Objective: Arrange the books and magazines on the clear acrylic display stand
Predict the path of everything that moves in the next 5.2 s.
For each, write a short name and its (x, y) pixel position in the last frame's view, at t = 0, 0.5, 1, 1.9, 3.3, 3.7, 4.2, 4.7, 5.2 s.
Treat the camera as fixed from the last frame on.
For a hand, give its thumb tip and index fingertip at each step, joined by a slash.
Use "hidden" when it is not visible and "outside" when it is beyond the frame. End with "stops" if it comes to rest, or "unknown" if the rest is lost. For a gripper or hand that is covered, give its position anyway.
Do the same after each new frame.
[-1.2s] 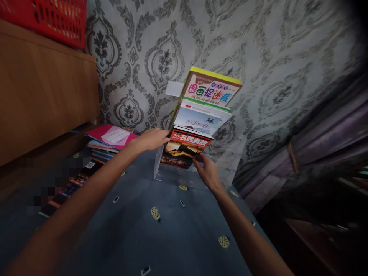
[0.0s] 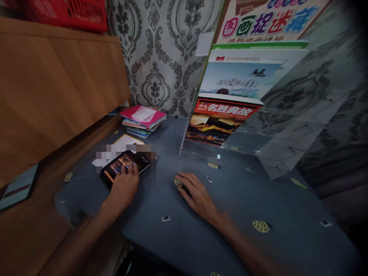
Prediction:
black and orange lion book: (125, 166) (170, 193) (171, 192) (172, 196) (202, 211) (198, 210) (193, 205) stops
left hand: (131, 177)/(137, 165) (155, 175)/(151, 171) (129, 156)/(125, 155) (169, 172)/(173, 163) (183, 174)/(181, 174) (181, 179)/(173, 163) (181, 179)/(174, 164) (183, 178)/(175, 165) (210, 134)/(217, 128)
right hand: (180, 187)/(172, 178) (178, 199)/(169, 188) (177, 199)/(169, 188) (178, 199)/(170, 195) (223, 182)/(212, 180) (190, 185)/(186, 174) (196, 183)/(198, 171) (196, 207)/(196, 187) (198, 207)/(198, 190)

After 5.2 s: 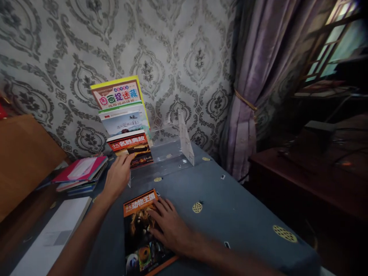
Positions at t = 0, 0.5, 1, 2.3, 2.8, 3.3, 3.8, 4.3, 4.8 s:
left hand: (128, 164)/(134, 156) (132, 155)/(136, 146) (129, 158)/(136, 147) (119, 169)/(124, 162) (129, 199)/(132, 198) (128, 202)/(130, 202) (129, 202)/(130, 204) (129, 200)/(128, 207) (77, 207)/(74, 210)
right hand: (149, 230)/(146, 214) (150, 229)/(148, 215) (151, 229)/(147, 214) (150, 157)/(147, 153) (140, 208)/(137, 198) (149, 210)/(148, 197) (150, 212)/(146, 200) stops

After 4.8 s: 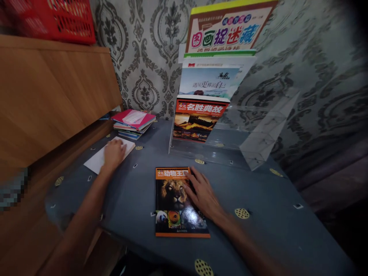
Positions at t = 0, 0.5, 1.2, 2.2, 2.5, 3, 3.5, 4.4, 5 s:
thin white booklet with gray lines: (108, 156) (112, 157) (109, 156) (115, 161) (144, 176) (165, 198) stops
left hand: (127, 146)/(124, 147) (115, 152)/(104, 153) (121, 168)/(114, 158) (112, 172)/(114, 170) (140, 179)/(140, 180) (144, 184)/(144, 175) (145, 184)/(152, 175) (167, 192)/(182, 191) (158, 194)/(171, 192)
right hand: (184, 184)/(182, 174) (184, 184)/(182, 174) (184, 183)/(182, 173) (162, 179)/(165, 168) (160, 182)/(168, 161) (174, 182)/(174, 174) (141, 184)/(140, 166) (179, 169)/(173, 161) (173, 177)/(170, 164)

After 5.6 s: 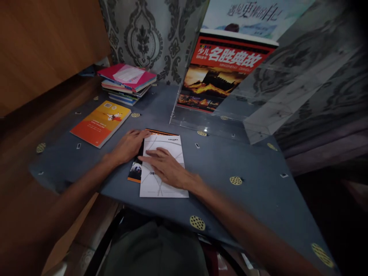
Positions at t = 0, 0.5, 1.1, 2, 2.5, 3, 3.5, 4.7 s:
thin white booklet with gray lines: (163, 166) (163, 166) (163, 170) (162, 152) (188, 102) (208, 100) (212, 106) (221, 125)
left hand: (141, 139)/(150, 135) (144, 140)/(150, 136) (156, 134)/(150, 136) (154, 137)/(154, 129) (173, 100)/(172, 94) (203, 83)/(191, 83) (203, 80)/(182, 100) (203, 91)/(202, 93)
right hand: (153, 166)/(137, 158) (171, 190)/(160, 179) (172, 174)/(165, 171) (177, 138)/(177, 140) (214, 97)/(209, 106) (251, 88)/(239, 105) (266, 84)/(244, 106) (244, 108)/(226, 119)

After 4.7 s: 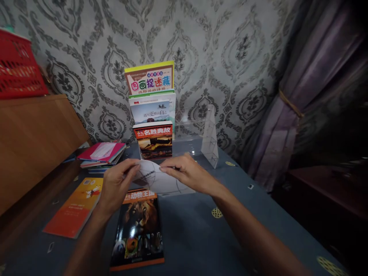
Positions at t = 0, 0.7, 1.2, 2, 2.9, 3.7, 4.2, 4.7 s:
thin white booklet with gray lines: (160, 179) (154, 164) (154, 132) (156, 150) (157, 153) stops
left hand: (137, 165)/(141, 163) (135, 166)/(134, 168) (134, 139)/(134, 140) (141, 151)/(143, 152) (142, 154)/(143, 157) (141, 154)/(142, 152) stops
right hand: (160, 169)/(157, 176) (170, 151)/(171, 157) (180, 130)/(180, 135) unknown

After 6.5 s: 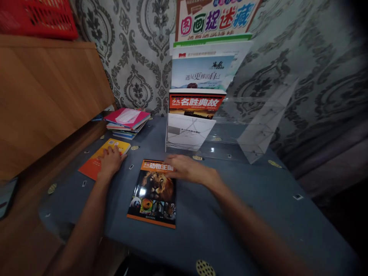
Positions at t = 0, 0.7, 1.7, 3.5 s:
black and orange lion book: (155, 191) (155, 191) (154, 196) (184, 183)
orange and yellow book: (105, 159) (105, 161) (107, 161) (110, 172)
left hand: (125, 153)/(116, 146) (124, 155)/(117, 149) (104, 154)/(96, 156) unknown
right hand: (164, 175)/(162, 168) (156, 209)/(151, 188) (159, 244)/(150, 205) (212, 188)/(211, 203)

